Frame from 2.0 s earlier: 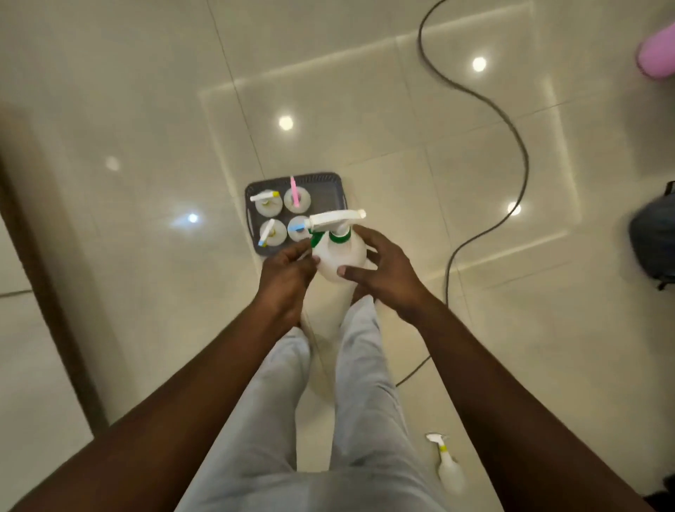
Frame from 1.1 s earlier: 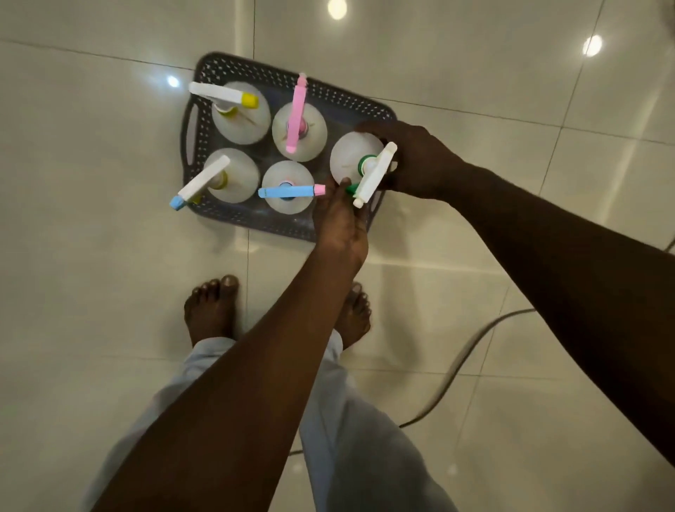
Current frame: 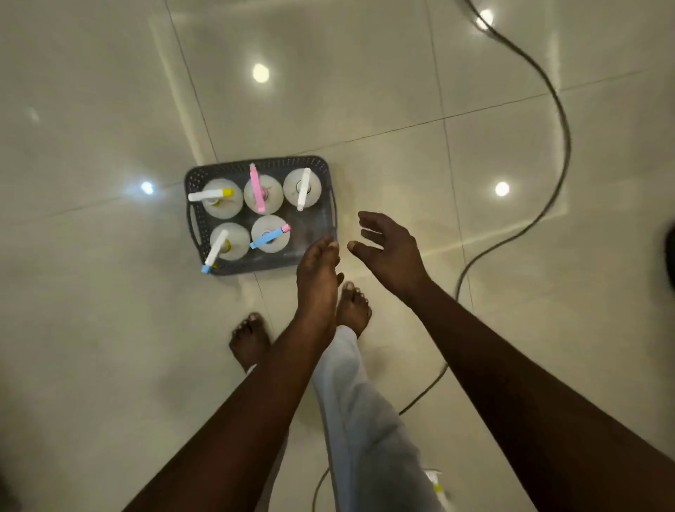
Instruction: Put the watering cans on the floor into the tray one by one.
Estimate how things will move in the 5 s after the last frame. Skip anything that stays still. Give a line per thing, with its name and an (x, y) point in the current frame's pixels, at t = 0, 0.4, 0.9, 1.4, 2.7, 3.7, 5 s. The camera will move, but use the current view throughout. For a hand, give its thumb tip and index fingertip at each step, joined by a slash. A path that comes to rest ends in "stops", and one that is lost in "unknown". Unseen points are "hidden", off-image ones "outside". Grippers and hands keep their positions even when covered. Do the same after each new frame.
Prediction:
white spray bottle with yellow collar and white nozzle: (439, 492) (439, 492) (439, 492) (439, 492) (440, 504) (449, 490) (424, 395)
left hand: (334, 246)/(336, 236) (390, 355)/(392, 324) outside outside outside outside (439, 485)/(458, 463)
right hand: (348, 246)/(360, 216) (415, 367)/(433, 325) outside outside outside outside (510, 501)/(514, 425)

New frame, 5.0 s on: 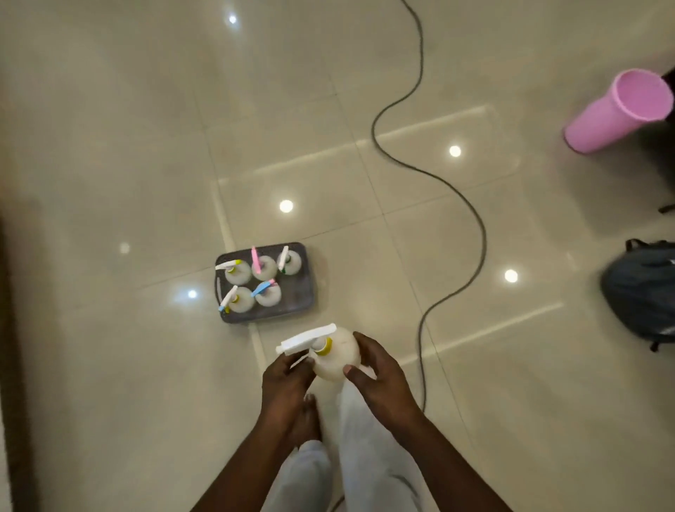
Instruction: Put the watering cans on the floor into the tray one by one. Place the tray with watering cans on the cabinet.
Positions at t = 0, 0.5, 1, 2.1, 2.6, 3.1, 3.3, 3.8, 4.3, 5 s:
white spray bottle with green collar and trigger: (289, 262) (289, 262) (289, 262) (289, 262) (289, 262) (287, 262) (281, 262) (245, 233) (78, 231) outside
white spray bottle with yellow collar and white nozzle: (332, 352) (286, 291) (291, 293) (291, 289) (292, 289) (289, 290) (284, 292) (257, 279) (123, 304) outside
gray perforated plastic tray: (265, 282) (265, 282) (265, 282) (265, 282) (265, 282) (265, 280) (259, 283) (217, 280) (62, 335) outside
left hand: (313, 364)/(318, 348) (275, 299)/(271, 296) (282, 294)/(280, 296) (285, 301)/(285, 298) (230, 320)/(224, 321) (215, 290)/(219, 287) (207, 298)/(210, 294) (116, 312)/(121, 304) outside outside
right hand: (348, 370)/(354, 336) (307, 297)/(296, 274) (305, 294)/(297, 279) (303, 288)/(293, 277) (308, 268)/(315, 265) (307, 277)/(308, 275) (303, 277)/(302, 275) (282, 248)/(276, 242) (148, 222)/(142, 223) outside

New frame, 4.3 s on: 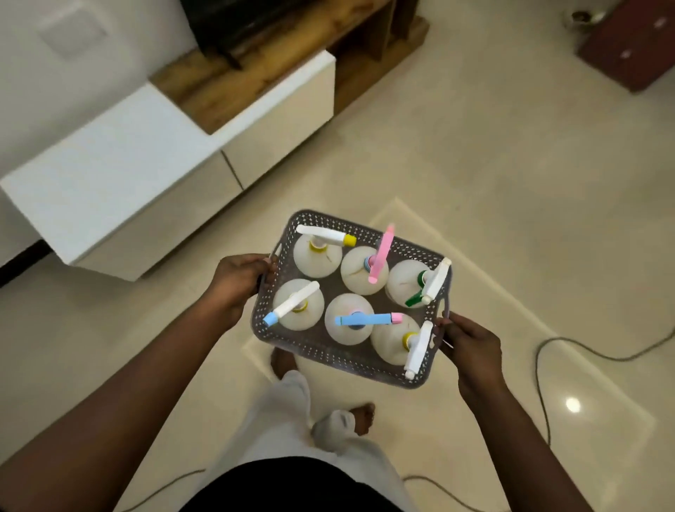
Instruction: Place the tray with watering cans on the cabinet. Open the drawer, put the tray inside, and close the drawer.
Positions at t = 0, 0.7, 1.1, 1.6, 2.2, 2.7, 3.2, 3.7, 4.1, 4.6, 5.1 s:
white spray bottle with green collar and trigger: (413, 283) (258, 199) (178, 151) (114, 115) (97, 110) (109, 120) (119, 132) (126, 136) stops
white spray bottle with yellow collar and white nozzle: (400, 339) (265, 253) (198, 193) (139, 144) (112, 131) (123, 137) (134, 147) (144, 154) stops
gray perforated plastic tray: (352, 299) (208, 248) (142, 206) (90, 167) (70, 148) (87, 150) (99, 158) (107, 163) stops
white cabinet drawer: (163, 222) (163, 222) (163, 222) hidden hidden hidden hidden hidden hidden hidden (136, 208)
left hand: (267, 264)/(277, 264) (94, 265)/(104, 256) (29, 241)/(38, 233) outside outside (34, 174)/(28, 161) (51, 184)/(46, 169) (46, 197)/(52, 200) (52, 252)/(55, 257) (68, 263)/(68, 272) (79, 259)/(76, 257)
right hand: (446, 325)/(440, 317) (292, 216)/(286, 211) (212, 151)/(204, 147) (146, 102)/(138, 102) (125, 106)/(118, 104) (123, 115)/(116, 114) (134, 127)/(131, 128) (143, 129)/(153, 125) (174, 163)/(180, 160) (199, 174)/(209, 172) (202, 166)/(207, 160)

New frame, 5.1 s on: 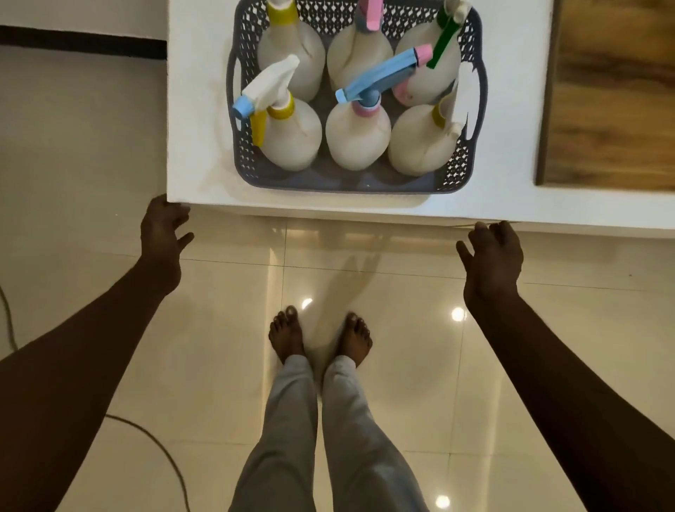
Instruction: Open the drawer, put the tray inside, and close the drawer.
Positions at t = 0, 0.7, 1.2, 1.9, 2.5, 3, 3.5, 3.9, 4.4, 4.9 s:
white spray bottle with green collar and trigger: (428, 61) (428, 61) (428, 61) (428, 61) (429, 65) (429, 209) (399, 304) (378, 284) (366, 279) (369, 275)
white spray bottle with yellow collar and white nozzle: (424, 137) (424, 137) (424, 137) (424, 137) (425, 143) (419, 290) (396, 371) (376, 333) (366, 318) (368, 311)
gray perforated plastic tray: (356, 97) (356, 97) (356, 97) (356, 97) (355, 103) (349, 252) (337, 344) (331, 309) (329, 298) (333, 293)
white cabinet drawer: (327, 216) (342, 261) (343, 300) (341, 349) stops
left hand: (186, 210)/(185, 200) (183, 282)/(182, 277) (184, 355)/(186, 346) (127, 278)/(129, 264) (232, 93)/(243, 90) (222, 238)/(226, 221) (232, 322)/(238, 307) (262, 297)/(262, 285) (271, 293)/(272, 283) (257, 302)/(258, 285)
right hand: (475, 228)/(491, 226) (475, 291)/(503, 287) (478, 359)/(502, 355) (527, 352)/(528, 339) (479, 122)/(475, 108) (481, 257)/(473, 243) (445, 331)/(443, 319) (418, 306)/(414, 298) (408, 297)/(404, 289) (409, 309)/(416, 293)

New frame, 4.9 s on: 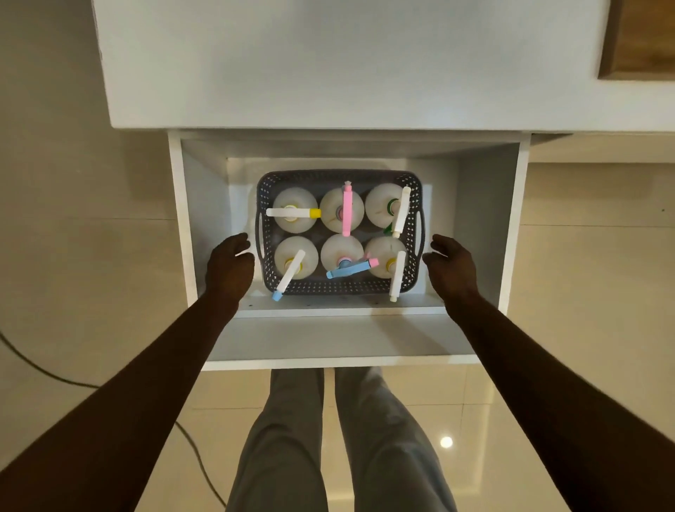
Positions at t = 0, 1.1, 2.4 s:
white cabinet drawer: (346, 250) (345, 239) (340, 140)
left hand: (249, 258)/(248, 238) (171, 325)/(163, 319) (129, 106)/(148, 127)
right hand: (425, 256)/(433, 237) (518, 315)/(532, 309) (527, 141)/(525, 131)

